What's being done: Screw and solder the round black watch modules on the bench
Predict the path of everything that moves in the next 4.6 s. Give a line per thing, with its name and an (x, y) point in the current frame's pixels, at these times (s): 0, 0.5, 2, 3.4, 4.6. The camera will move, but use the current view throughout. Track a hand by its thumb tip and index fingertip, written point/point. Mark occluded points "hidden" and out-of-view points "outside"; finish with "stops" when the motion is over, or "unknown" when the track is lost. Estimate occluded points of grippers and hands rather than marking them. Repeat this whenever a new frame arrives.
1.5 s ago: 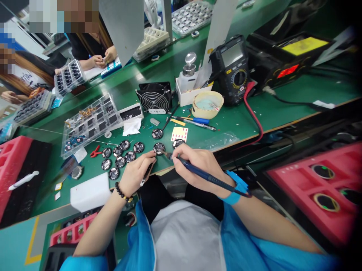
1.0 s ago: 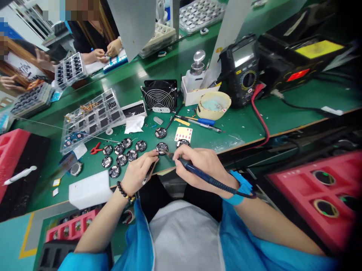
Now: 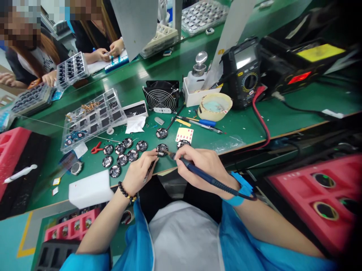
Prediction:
blue soldering iron: (201, 173) (201, 174) (238, 138) (224, 163) (206, 167)
round black watch module: (162, 150) (161, 150) (162, 151) (179, 144) (179, 144)
round black watch module: (162, 133) (162, 133) (162, 133) (165, 152) (163, 153)
right hand: (179, 161)/(178, 160) (180, 161)/(179, 160) (221, 125)/(223, 120) (204, 150)/(200, 144) (190, 160)/(189, 157)

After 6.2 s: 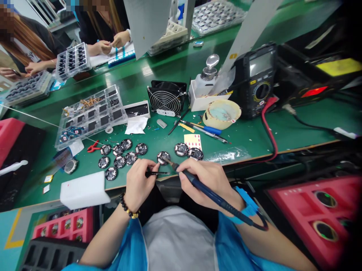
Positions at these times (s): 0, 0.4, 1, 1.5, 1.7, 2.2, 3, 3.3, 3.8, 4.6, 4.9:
blue soldering iron: (203, 187) (202, 191) (196, 197) (196, 198) (196, 198) (196, 198) (195, 195) (195, 195) (194, 195) (195, 192) (196, 190)
black tweezers: (155, 173) (155, 169) (134, 165) (128, 178) (123, 177) (135, 169) (144, 175) (145, 176) stops
left hand: (157, 165)/(156, 169) (156, 163)/(155, 166) (142, 159)/(146, 153) (133, 177)/(136, 173) (138, 171)/(139, 168) (145, 167)/(144, 162) (153, 168)/(158, 166) stops
right hand: (182, 173)/(180, 172) (182, 175)/(179, 174) (178, 178)/(175, 177) (178, 179)/(175, 178) (178, 180)/(175, 177) (180, 180)/(176, 178) (181, 179)/(176, 177) (180, 179)/(176, 177) (180, 179)/(176, 178) (179, 178)/(176, 177) (180, 176)/(177, 175)

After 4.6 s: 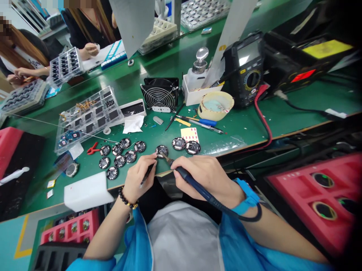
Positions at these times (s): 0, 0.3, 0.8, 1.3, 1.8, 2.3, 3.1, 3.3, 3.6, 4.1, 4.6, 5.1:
blue soldering iron: (194, 183) (195, 181) (232, 167) (223, 165) (203, 165) (239, 150) (211, 156) (211, 156) (206, 157) (208, 155) (208, 153) (226, 159)
black tweezers: (147, 174) (147, 175) (147, 176) (147, 174) (147, 173) (147, 173) (150, 156) (157, 155) (162, 157) (162, 158) (157, 157) (129, 158)
round black watch module: (162, 151) (162, 151) (162, 152) (162, 153) (162, 152) (162, 153) (162, 138) stops
left hand: (154, 165)/(157, 163) (154, 166)/(158, 164) (154, 166)/(158, 164) (154, 165)/(157, 163) (154, 166)/(158, 163) (155, 165)/(157, 163) (163, 152)/(163, 149) (168, 151)/(169, 148) (172, 152)/(174, 149) (171, 152)/(173, 149) (167, 152)/(167, 149) (136, 152)/(136, 148)
right hand: (178, 171)/(175, 170) (179, 169)/(176, 168) (208, 152)/(206, 148) (202, 158)/(199, 158) (181, 156)/(181, 160) (217, 135)/(218, 128) (195, 154)/(197, 143) (197, 153)/(198, 144) (194, 156)/(193, 146) (197, 154)/(196, 145) (196, 153)/(197, 142) (206, 156)/(212, 146)

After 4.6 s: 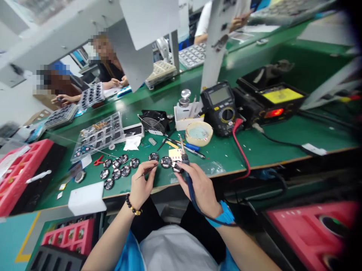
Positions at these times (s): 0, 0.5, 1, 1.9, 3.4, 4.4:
blue soldering iron: (188, 175) (199, 181) (161, 181) (150, 177) (164, 186) (159, 193)
black tweezers: (145, 172) (124, 171) (120, 182) (126, 162) (131, 184) (132, 181)
round black watch module: (135, 163) (134, 164) (137, 174) (138, 171) (142, 170) (142, 170)
left hand: (154, 169)/(154, 167) (130, 166)/(131, 163) (126, 179)/(126, 177) (126, 163)/(128, 163) (134, 181)/(134, 183) (136, 178)/(137, 180)
right hand: (179, 173)/(178, 163) (185, 177)/(187, 168) (153, 180)/(150, 173) (145, 176)/(140, 169) (152, 177)/(152, 179) (150, 183)/(147, 182)

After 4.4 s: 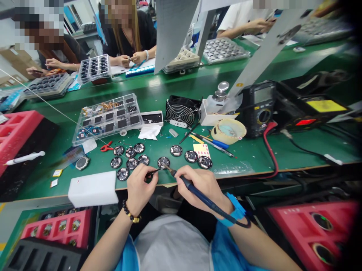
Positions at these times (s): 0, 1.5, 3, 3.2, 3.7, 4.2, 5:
blue soldering iron: (195, 190) (197, 189) (194, 189) (197, 188) (244, 161) (200, 185) (199, 182)
black tweezers: (151, 174) (148, 180) (151, 185) stops
right hand: (180, 179)/(177, 178) (181, 177)/(178, 177) (180, 177)/(177, 176) (182, 176)/(180, 176) (230, 149)/(235, 144) (186, 177)/(181, 174) (185, 174)/(182, 171)

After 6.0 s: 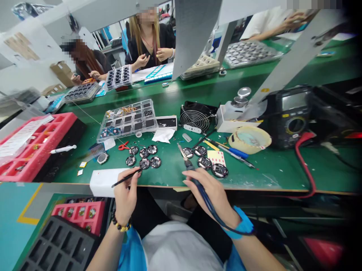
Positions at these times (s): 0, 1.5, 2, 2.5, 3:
blue soldering iron: (200, 187) (174, 181) (180, 176) (177, 173) (190, 188)
black tweezers: (126, 178) (134, 182) (128, 163) (132, 164) (160, 188)
round black watch module: (156, 162) (162, 171) (169, 166) (170, 164) (174, 169)
left hand: (136, 174)/(136, 168) (143, 180)/(146, 176) (133, 163)/(135, 158) (139, 161)/(138, 160) (168, 186)/(171, 189)
right hand: (187, 180)/(183, 173) (170, 178)/(161, 170) (172, 174)/(169, 165) (171, 169)/(167, 161) (179, 184)/(176, 177)

